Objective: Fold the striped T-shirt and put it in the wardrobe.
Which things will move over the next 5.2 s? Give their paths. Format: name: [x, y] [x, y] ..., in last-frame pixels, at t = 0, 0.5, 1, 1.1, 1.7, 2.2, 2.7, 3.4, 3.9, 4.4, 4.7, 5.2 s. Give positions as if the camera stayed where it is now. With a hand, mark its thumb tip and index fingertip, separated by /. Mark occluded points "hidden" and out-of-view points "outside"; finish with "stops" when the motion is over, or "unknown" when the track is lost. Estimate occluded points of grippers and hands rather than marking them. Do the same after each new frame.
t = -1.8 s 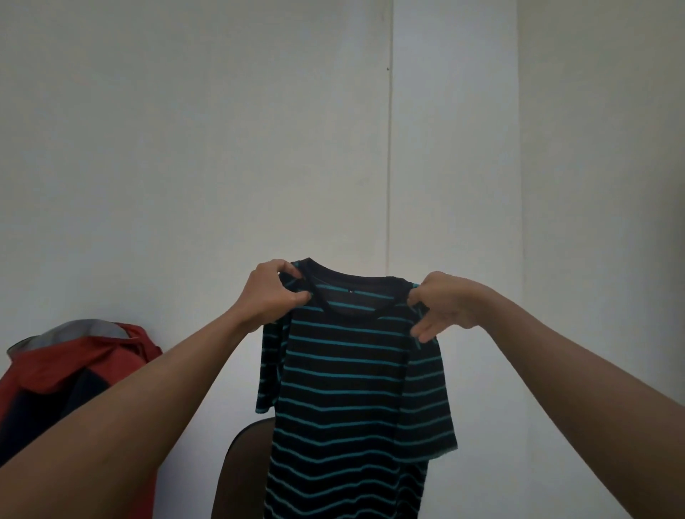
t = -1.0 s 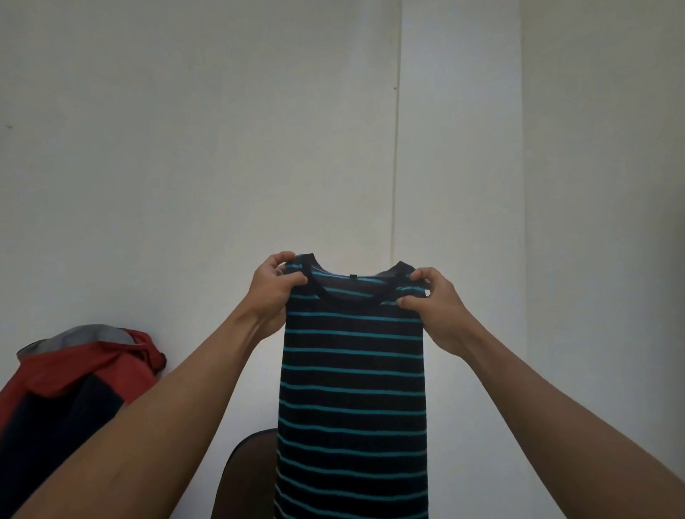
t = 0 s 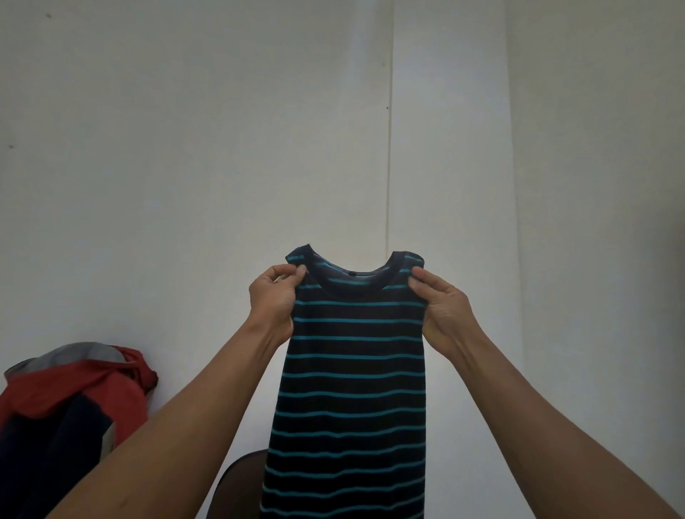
black T-shirt with teal stripes: [348, 407] [372, 433] [402, 499] outside outside outside outside outside outside outside outside outside
left hand: [306, 269]/[302, 270] [321, 294]/[318, 263] [336, 351]/[347, 322] [334, 374]/[345, 342] [314, 452]/[321, 428] [299, 496]/[304, 475] outside outside outside outside outside outside
right hand: [409, 282]/[406, 271] [421, 298]/[419, 278] [433, 338]/[423, 325] [428, 359]/[419, 345] [372, 435]/[365, 437] [339, 479]/[333, 479] outside outside outside outside outside outside

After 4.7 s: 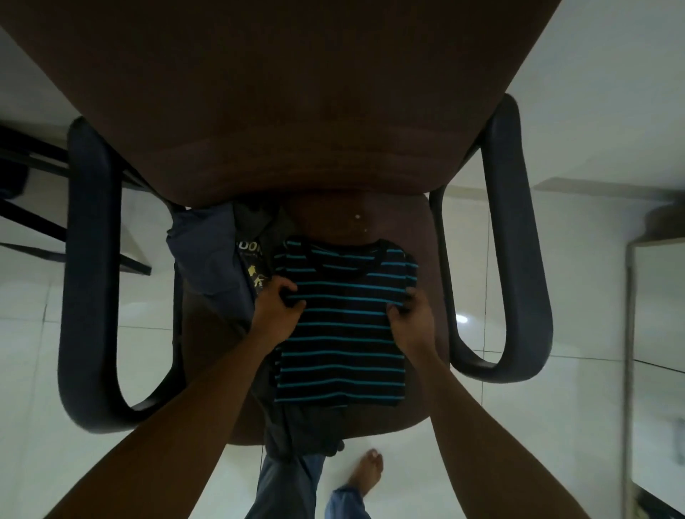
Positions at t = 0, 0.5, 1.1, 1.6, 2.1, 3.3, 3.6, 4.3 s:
black T-shirt with teal stripes: [342, 324] [344, 323] [342, 325] [341, 342] [411, 434] hidden hidden hidden
left hand: [302, 298]/[295, 288] [301, 308]/[286, 290] [305, 328]/[292, 311] [291, 315]/[304, 307] [365, 380]/[371, 350] unknown
right hand: [391, 302]/[399, 291] [393, 313]/[404, 302] [371, 340]/[399, 305] [378, 337]/[380, 320] [471, 433]/[485, 401] unknown

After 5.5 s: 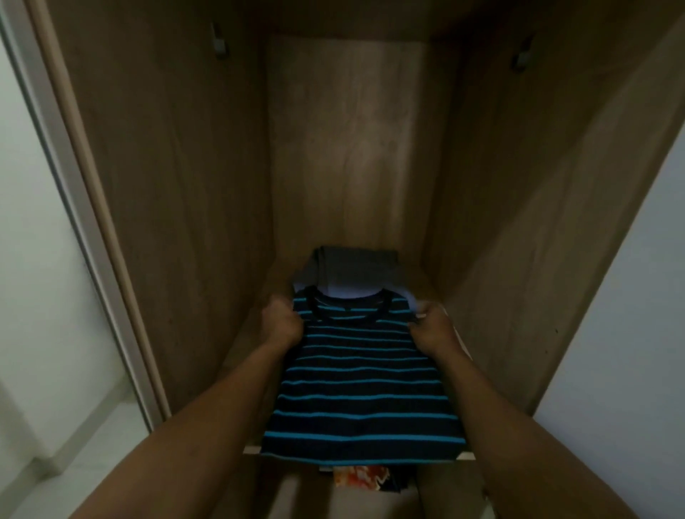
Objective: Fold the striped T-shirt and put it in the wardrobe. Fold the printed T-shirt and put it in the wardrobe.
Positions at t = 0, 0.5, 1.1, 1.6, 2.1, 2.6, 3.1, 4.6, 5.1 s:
left hand: [292, 309]/[288, 305] [342, 334]/[316, 306] [350, 355]/[333, 328] [352, 355]/[334, 326] [349, 374]/[321, 346] unknown
right hand: [410, 323]/[411, 320] [366, 336]/[388, 310] [370, 348]/[383, 325] [377, 354]/[387, 335] [376, 348]/[384, 330] outside unknown

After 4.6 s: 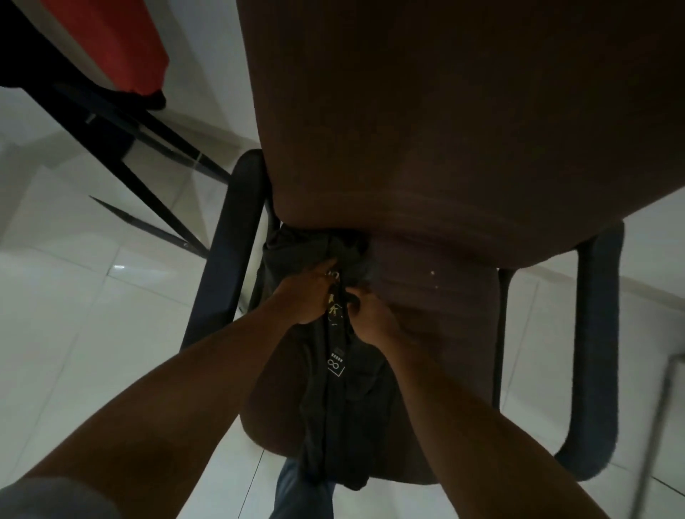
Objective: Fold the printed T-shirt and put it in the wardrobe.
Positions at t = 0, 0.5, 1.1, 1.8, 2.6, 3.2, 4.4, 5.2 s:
dark Indonesia print T-shirt: [334, 348] [335, 346] [345, 408] hidden hidden hidden hidden hidden
left hand: [331, 295]/[340, 275] [319, 272]/[327, 257] [304, 292]/[314, 287] unknown
right hand: [351, 301]/[347, 287] [347, 292]/[355, 275] [412, 333]/[402, 312] unknown

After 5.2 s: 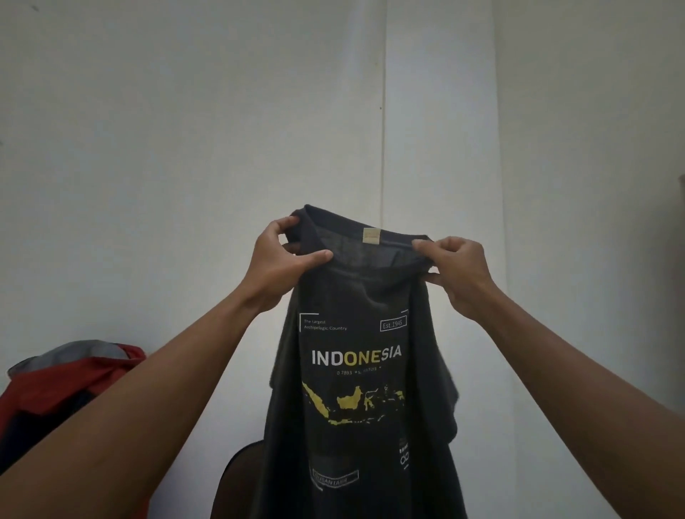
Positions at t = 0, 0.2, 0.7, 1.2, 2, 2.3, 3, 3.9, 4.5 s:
dark Indonesia print T-shirt: [359, 391] [360, 391] [371, 387] [364, 378] [376, 413] [376, 452] [330, 479] outside outside
left hand: [334, 252]/[301, 219] [343, 259]/[312, 218] [338, 250]/[333, 225] [330, 245]/[332, 222] [347, 289]/[345, 263] [344, 326]/[341, 302] [319, 401]/[321, 382] outside outside
right hand: [414, 242]/[425, 254] [409, 255]/[425, 239] [412, 238]/[421, 235] [407, 247]/[408, 220] [412, 277]/[404, 260] [403, 309]/[391, 297] [353, 379]/[344, 379] outside outside

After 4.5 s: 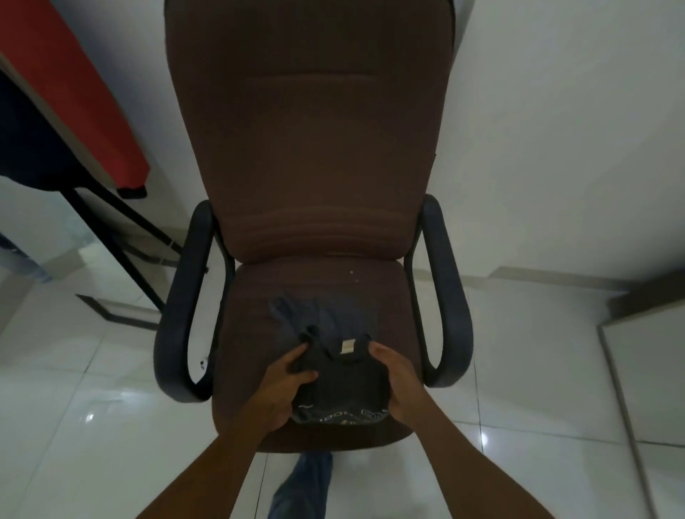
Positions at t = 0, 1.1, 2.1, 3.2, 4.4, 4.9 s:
dark Indonesia print T-shirt: [337, 369] [322, 346] [329, 334] [337, 344] [332, 342] [329, 343]
left hand: [318, 374]/[309, 344] [296, 318]/[281, 303] [301, 302]/[294, 286] [296, 378]/[291, 372] [303, 299]/[307, 302] [300, 303]/[298, 296]
right hand: [367, 346]/[363, 352] [349, 305]/[352, 298] [379, 283]/[365, 285] [373, 369]/[372, 369] [374, 313]/[371, 314] [369, 311]/[368, 314]

